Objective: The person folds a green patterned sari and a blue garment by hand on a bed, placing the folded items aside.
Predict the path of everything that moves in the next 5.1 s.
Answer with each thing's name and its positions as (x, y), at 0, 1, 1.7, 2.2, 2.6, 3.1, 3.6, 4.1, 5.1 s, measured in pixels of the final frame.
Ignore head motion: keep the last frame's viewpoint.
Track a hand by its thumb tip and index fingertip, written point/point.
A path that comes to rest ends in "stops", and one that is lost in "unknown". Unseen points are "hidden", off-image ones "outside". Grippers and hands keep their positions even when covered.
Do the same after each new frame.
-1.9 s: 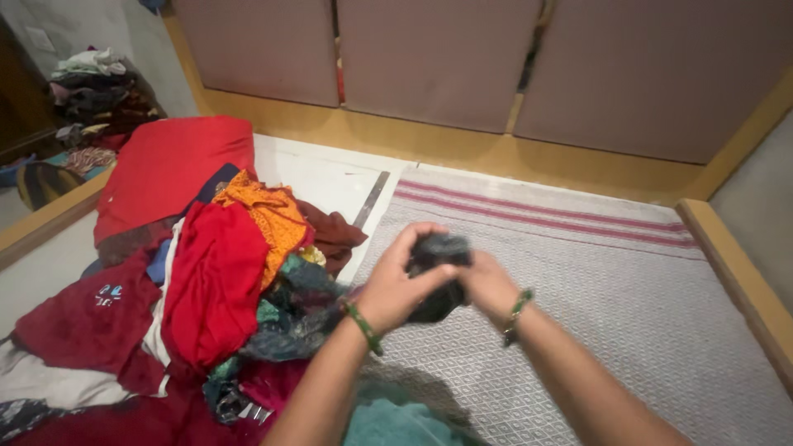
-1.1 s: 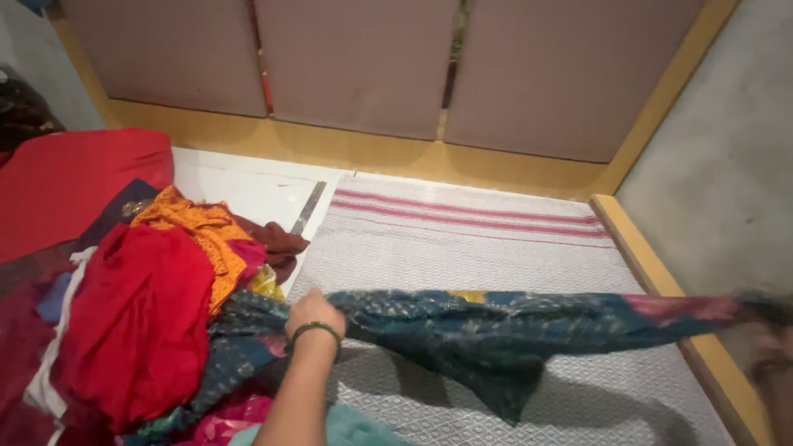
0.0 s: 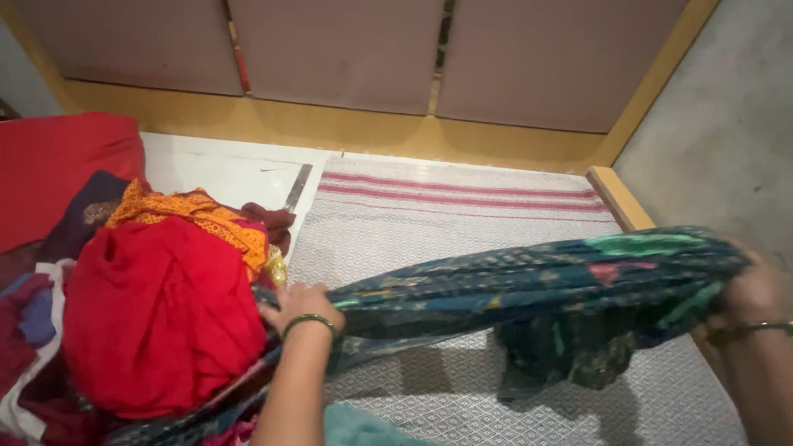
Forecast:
dark teal floral patterned sari: (496, 297) (428, 320) (553, 296) (452, 329) (448, 328) (450, 334) (456, 290) (486, 330) (479, 315)
left hand: (334, 313)/(326, 293) (413, 319)/(398, 290) (411, 274)/(415, 267) (380, 298)/(375, 285) (412, 315)/(393, 311) (432, 269)/(429, 262) (335, 231)/(339, 218) (439, 376)/(448, 353) (431, 345)/(437, 333)
right hand: (705, 260)/(703, 240) (457, 302)/(448, 278) outside (521, 386)/(513, 365) (485, 361)/(487, 339) (449, 319)/(444, 262) (609, 199)/(610, 201) (639, 400)/(630, 367) (562, 375)/(547, 356)

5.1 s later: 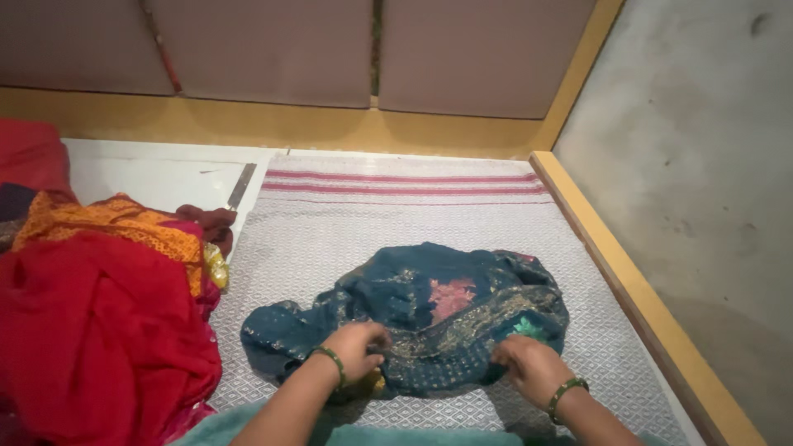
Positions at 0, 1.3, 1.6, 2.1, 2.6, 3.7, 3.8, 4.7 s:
dark teal floral patterned sari: (428, 322) (420, 328) (431, 331) (427, 331) (401, 339) (388, 322) (389, 325) (397, 322)
left hand: (378, 359)/(385, 345) (371, 329)/(355, 320) (312, 304)/(321, 284) (302, 321)/(302, 311) (251, 258)/(252, 257) (233, 268)/(233, 275) (240, 272)/(226, 276) (207, 257)/(217, 259)
right hand: (513, 375)/(498, 357) (535, 349)/(537, 337) (599, 328)/(607, 328) (600, 338)/(599, 341) (449, 324)/(462, 325) (484, 290)/(497, 293) (487, 289)/(495, 289) (513, 275)/(522, 278)

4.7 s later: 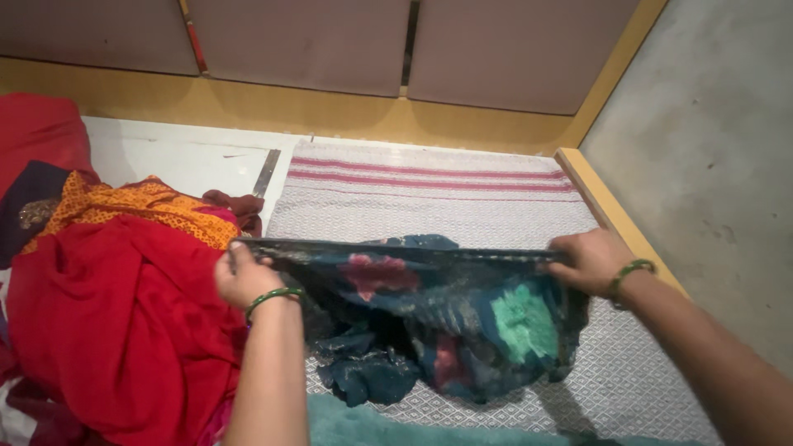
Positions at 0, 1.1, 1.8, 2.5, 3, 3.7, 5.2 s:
dark teal floral patterned sari: (428, 310) (469, 292) (444, 322) (448, 315) (478, 318) (451, 308) (463, 320)
left hand: (238, 238)/(247, 240) (348, 241)/(335, 215) (422, 304)/(418, 298) (362, 271)/(357, 252) (307, 205)/(307, 173) (487, 368)/(486, 344) (486, 359)/(480, 356)
right hand: (546, 267)/(553, 270) (631, 157)/(618, 161) (500, 336)/(507, 327) (609, 250)/(586, 259) (623, 295)/(617, 290) (472, 379)/(458, 357) (494, 374)/(492, 355)

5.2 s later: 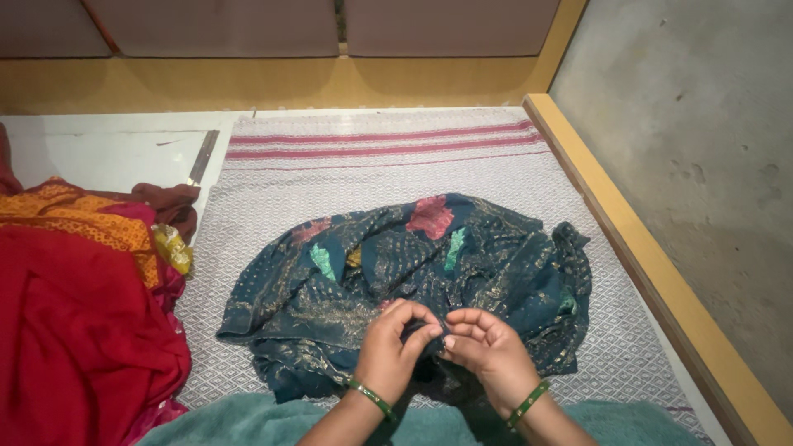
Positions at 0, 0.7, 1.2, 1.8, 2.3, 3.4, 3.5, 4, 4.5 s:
dark teal floral patterned sari: (415, 287) (418, 286) (411, 289) (448, 287) (429, 293) (364, 296) (367, 296) (380, 304) (378, 304)
left hand: (436, 327)/(430, 324) (434, 325)/(425, 322) (443, 337)/(449, 321) (436, 293)/(445, 281) (248, 253)/(250, 241) (402, 308)/(406, 280) (404, 317)/(408, 280) (410, 306)/(403, 296) (399, 280)/(400, 263)
right hand: (452, 340)/(452, 320) (435, 356)/(449, 325) (451, 350)/(457, 333) (588, 290)/(615, 291) (721, 288)/(737, 302) (553, 290)/(567, 285) (561, 291)/(573, 285) (606, 281)/(619, 276) (614, 290)/(625, 286)

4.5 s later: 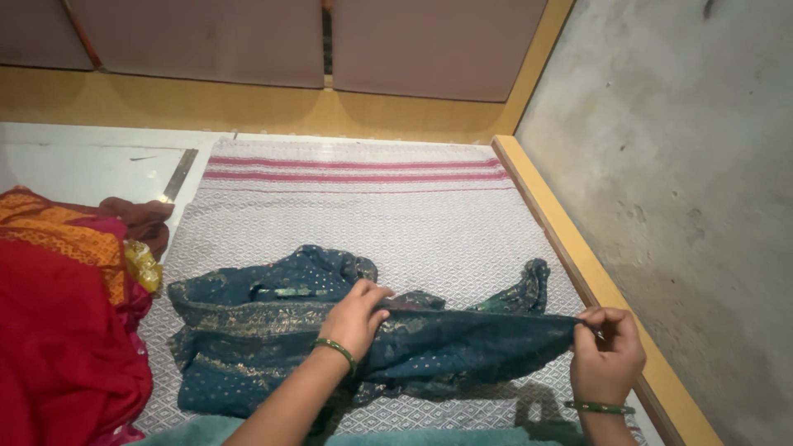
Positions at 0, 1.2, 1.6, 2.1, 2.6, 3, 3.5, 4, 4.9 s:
dark teal floral patterned sari: (365, 334) (368, 339) (371, 336) (373, 330) (378, 331) (383, 336) stops
left hand: (386, 311)/(387, 295) (358, 331)/(353, 342) (395, 325)/(387, 321) (445, 362)/(438, 355) (402, 376)/(396, 350) (399, 339)/(381, 334) (393, 315)/(372, 322) (391, 340)/(375, 336) (482, 424)/(473, 415)
right hand: (583, 322)/(592, 319) (541, 331)/(534, 327) (549, 320)/(542, 322) (444, 374)/(442, 371) (462, 353)/(462, 352) (469, 350)/(468, 348) (456, 358)/(457, 353) (470, 346)/(473, 353) (452, 357)/(453, 363)

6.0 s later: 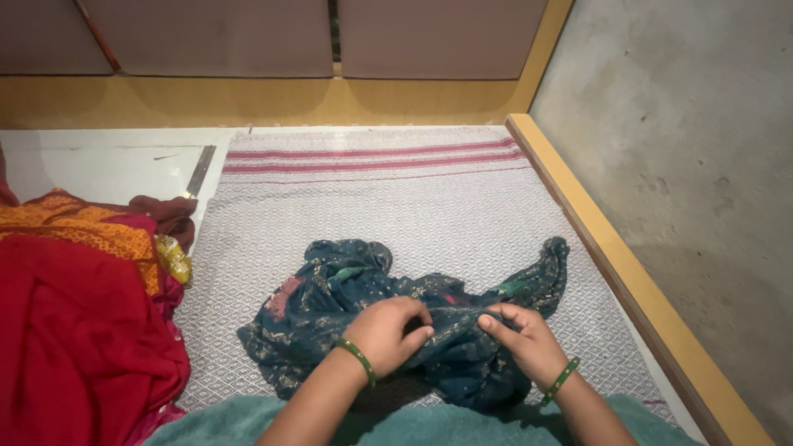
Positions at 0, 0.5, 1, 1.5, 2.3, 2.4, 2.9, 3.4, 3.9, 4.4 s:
dark teal floral patterned sari: (403, 322) (405, 319) (412, 325) (411, 326) (399, 322) (399, 323) (406, 324) (412, 323) (438, 301) (492, 195)
left hand: (425, 330)/(424, 319) (426, 349)/(414, 335) (409, 312)/(382, 313) (408, 310)/(399, 303) (465, 346)/(456, 328) (467, 344)/(452, 326) (434, 338)/(436, 318) (444, 363)/(421, 341) (324, 271)/(328, 261) (248, 6)/(249, 16)
right hand: (481, 322)/(475, 323) (483, 323)/(476, 323) (485, 326)/(483, 326) (486, 323)/(479, 330) (473, 346)/(453, 332) (461, 359)/(451, 348) (473, 341)/(467, 340) (475, 339)/(470, 335) (561, 256)/(559, 246) (749, 17)/(752, 3)

